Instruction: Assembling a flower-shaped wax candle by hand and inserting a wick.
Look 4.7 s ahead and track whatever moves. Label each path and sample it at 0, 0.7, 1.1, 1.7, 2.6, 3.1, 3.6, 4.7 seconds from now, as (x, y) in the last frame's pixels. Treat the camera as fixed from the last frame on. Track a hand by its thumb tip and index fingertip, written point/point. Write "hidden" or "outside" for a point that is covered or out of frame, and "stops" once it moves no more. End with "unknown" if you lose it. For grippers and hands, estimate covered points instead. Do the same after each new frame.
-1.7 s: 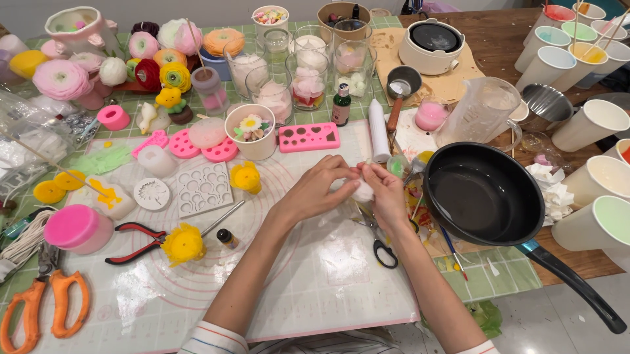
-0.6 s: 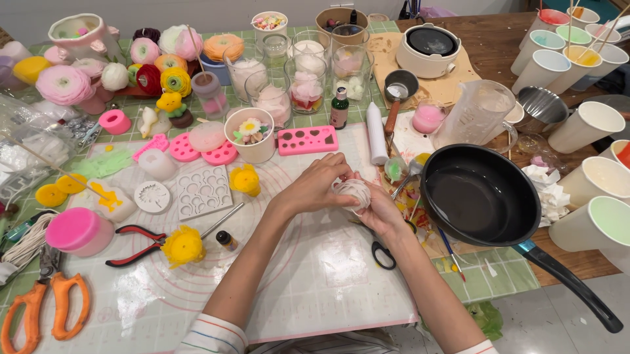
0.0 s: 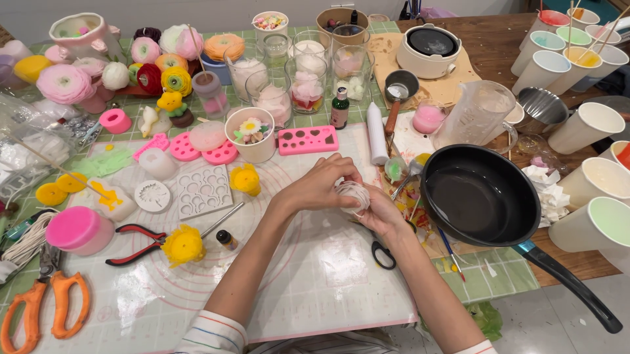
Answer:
white wax flower candle with wick: (352, 196) (356, 191) (354, 191) (360, 188) (349, 190) (352, 189) (362, 186) (368, 188)
thin white wax petal: hidden hidden hidden hidden hidden (465, 178) (366, 168) hidden
left hand: (355, 207)/(356, 185) (351, 190)/(360, 167) (349, 189)/(357, 161) (310, 178)/(308, 173) (454, 182)/(459, 178) (461, 174)/(464, 172) (357, 169)/(359, 164) (361, 186)/(366, 179)
right hand: (357, 183)/(346, 183) (360, 178)/(350, 174) (362, 180)/(353, 175) (368, 172)/(346, 175) (363, 172)/(349, 175) (366, 174)/(352, 174) (374, 165)/(361, 166) (375, 164)/(359, 166)

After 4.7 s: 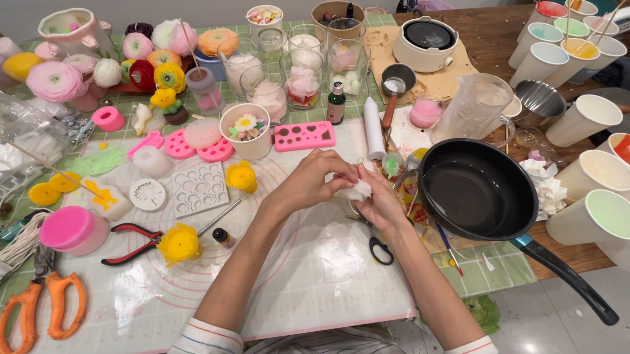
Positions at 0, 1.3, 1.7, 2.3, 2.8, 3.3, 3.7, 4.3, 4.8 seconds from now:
left hand: (350, 188)/(354, 181) (344, 183)/(354, 180) (345, 181)/(347, 182) (338, 173)/(346, 173) (346, 164)/(343, 165) (352, 182)/(345, 175) (355, 178)/(347, 174) (354, 177)/(348, 175) (356, 178)/(359, 165)
right hand: (365, 165)/(348, 167) (355, 179)/(347, 175) (359, 169)/(349, 171) (362, 165)/(352, 168) (364, 166)/(350, 167) (366, 168)/(353, 169) (366, 168)/(354, 169) (367, 167)/(355, 169) (373, 162)/(357, 164)

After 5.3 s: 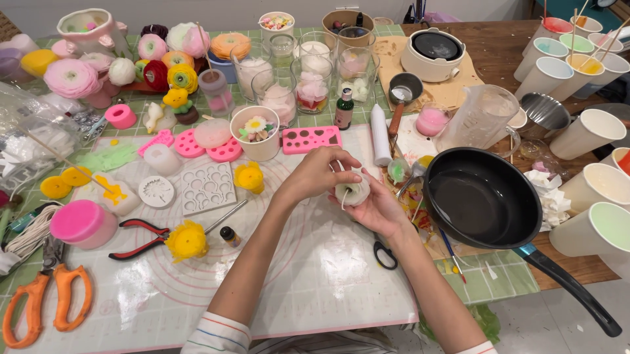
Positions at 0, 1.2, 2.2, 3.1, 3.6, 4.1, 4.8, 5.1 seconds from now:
white wax flower candle with wick: (352, 189) (362, 191) (360, 190) (355, 193) (363, 184) stops
left hand: (357, 182)/(357, 168) (350, 192)/(357, 180) (347, 204)/(359, 176) (348, 188)/(355, 178) (356, 207)/(360, 168) (368, 198)/(364, 164) stops
right hand: (366, 171)/(343, 167) (365, 177)/(349, 176) (364, 177)/(346, 174) (359, 179)/(343, 176) (373, 172)/(351, 168) (377, 174)/(357, 168) stops

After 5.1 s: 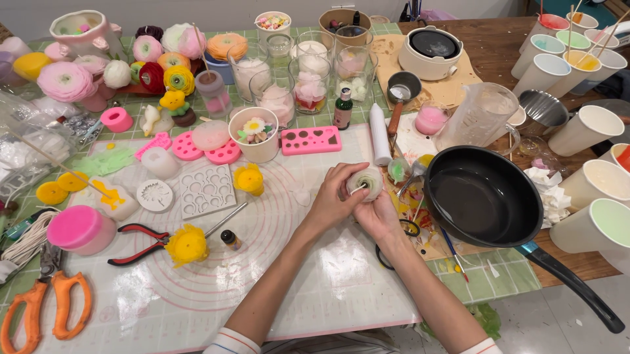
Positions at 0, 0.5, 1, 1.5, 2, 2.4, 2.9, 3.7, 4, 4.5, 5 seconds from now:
white wax flower candle with wick: (364, 184) (361, 191) (355, 197) (354, 196) (354, 196) (354, 189) (357, 190) (355, 193) (357, 196) (354, 199) (353, 204)
left hand: (365, 193)/(366, 165) (346, 195)/(353, 177) (340, 197)/(349, 185) (340, 191)/(351, 182) (334, 183)/(344, 175) (294, 190)/(299, 177) (292, 192)/(297, 183) (408, 169)/(422, 152) (482, 183)/(483, 181) (457, 188)/(464, 189) (460, 192)/(464, 191)
right hand: (375, 174)/(360, 169) (368, 173)/(357, 171) (359, 181)/(347, 178) (359, 182)/(345, 182) (362, 176)/(345, 174) (363, 177)/(358, 169) (367, 178)/(360, 169) (365, 178)/(359, 177) (366, 178)/(361, 173) (362, 181)/(357, 176) (361, 186)/(355, 181)

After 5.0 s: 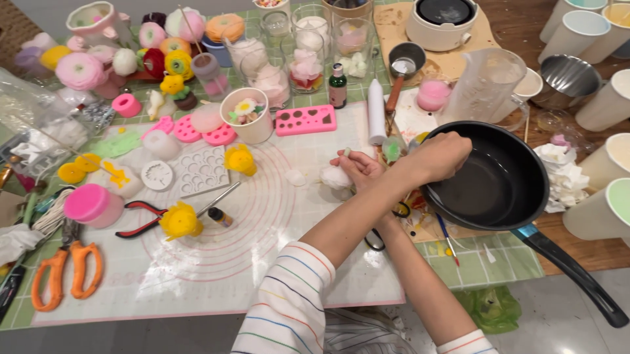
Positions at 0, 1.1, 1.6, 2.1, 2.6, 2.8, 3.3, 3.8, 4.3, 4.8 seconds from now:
white wax flower candle with wick: (336, 177) (336, 173) (336, 174) (338, 176) (338, 174) (338, 175) (337, 174) (338, 172) (342, 164) (329, 165)
left hand: (451, 164)/(455, 163) (320, 171)/(328, 161) (326, 173)/(335, 162) (329, 176)/(335, 166) (327, 171)/(337, 150) (324, 170)/(337, 156) (325, 165)/(334, 155) (325, 160)/(331, 153) (331, 174)/(334, 142) (325, 170)/(330, 150)
right hand: (343, 159)/(339, 154) (351, 152)/(342, 149) (351, 151)/(341, 150) (350, 152)/(339, 150) (350, 152)/(339, 146) (350, 153)/(340, 147) (349, 153)/(339, 147) (354, 148)/(342, 145) (356, 142)/(342, 144) (344, 147)/(320, 144)

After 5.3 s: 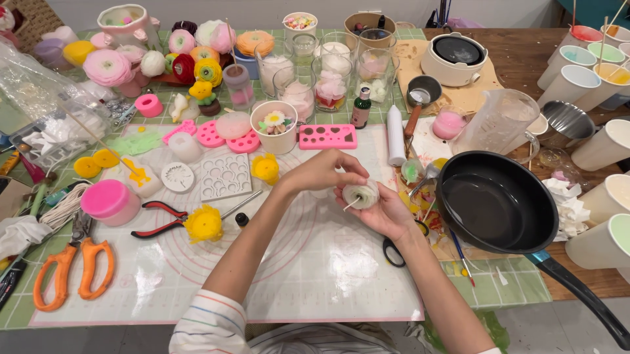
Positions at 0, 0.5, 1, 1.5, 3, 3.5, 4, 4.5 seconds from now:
white wax flower candle with wick: (360, 193) (363, 191) (368, 188) (376, 185) (365, 190) (370, 192) (378, 199) (382, 192)
thin white wax petal: hidden hidden hidden hidden (489, 182) (479, 172) (468, 161) (380, 180)
left hand: (361, 184)/(366, 179) (362, 177)/(366, 177) (364, 168)/(367, 173) (362, 173)/(366, 165) (484, 175)/(492, 171) (482, 189)/(482, 192) (461, 158)/(467, 151) (371, 184)/(376, 175)
right hand: (372, 178)/(347, 178) (375, 173)/(352, 175) (375, 173)/(355, 169) (385, 171)/(362, 167) (381, 172)/(356, 176) (383, 170)/(372, 176) (384, 176)/(373, 168) (392, 171)/(380, 173)

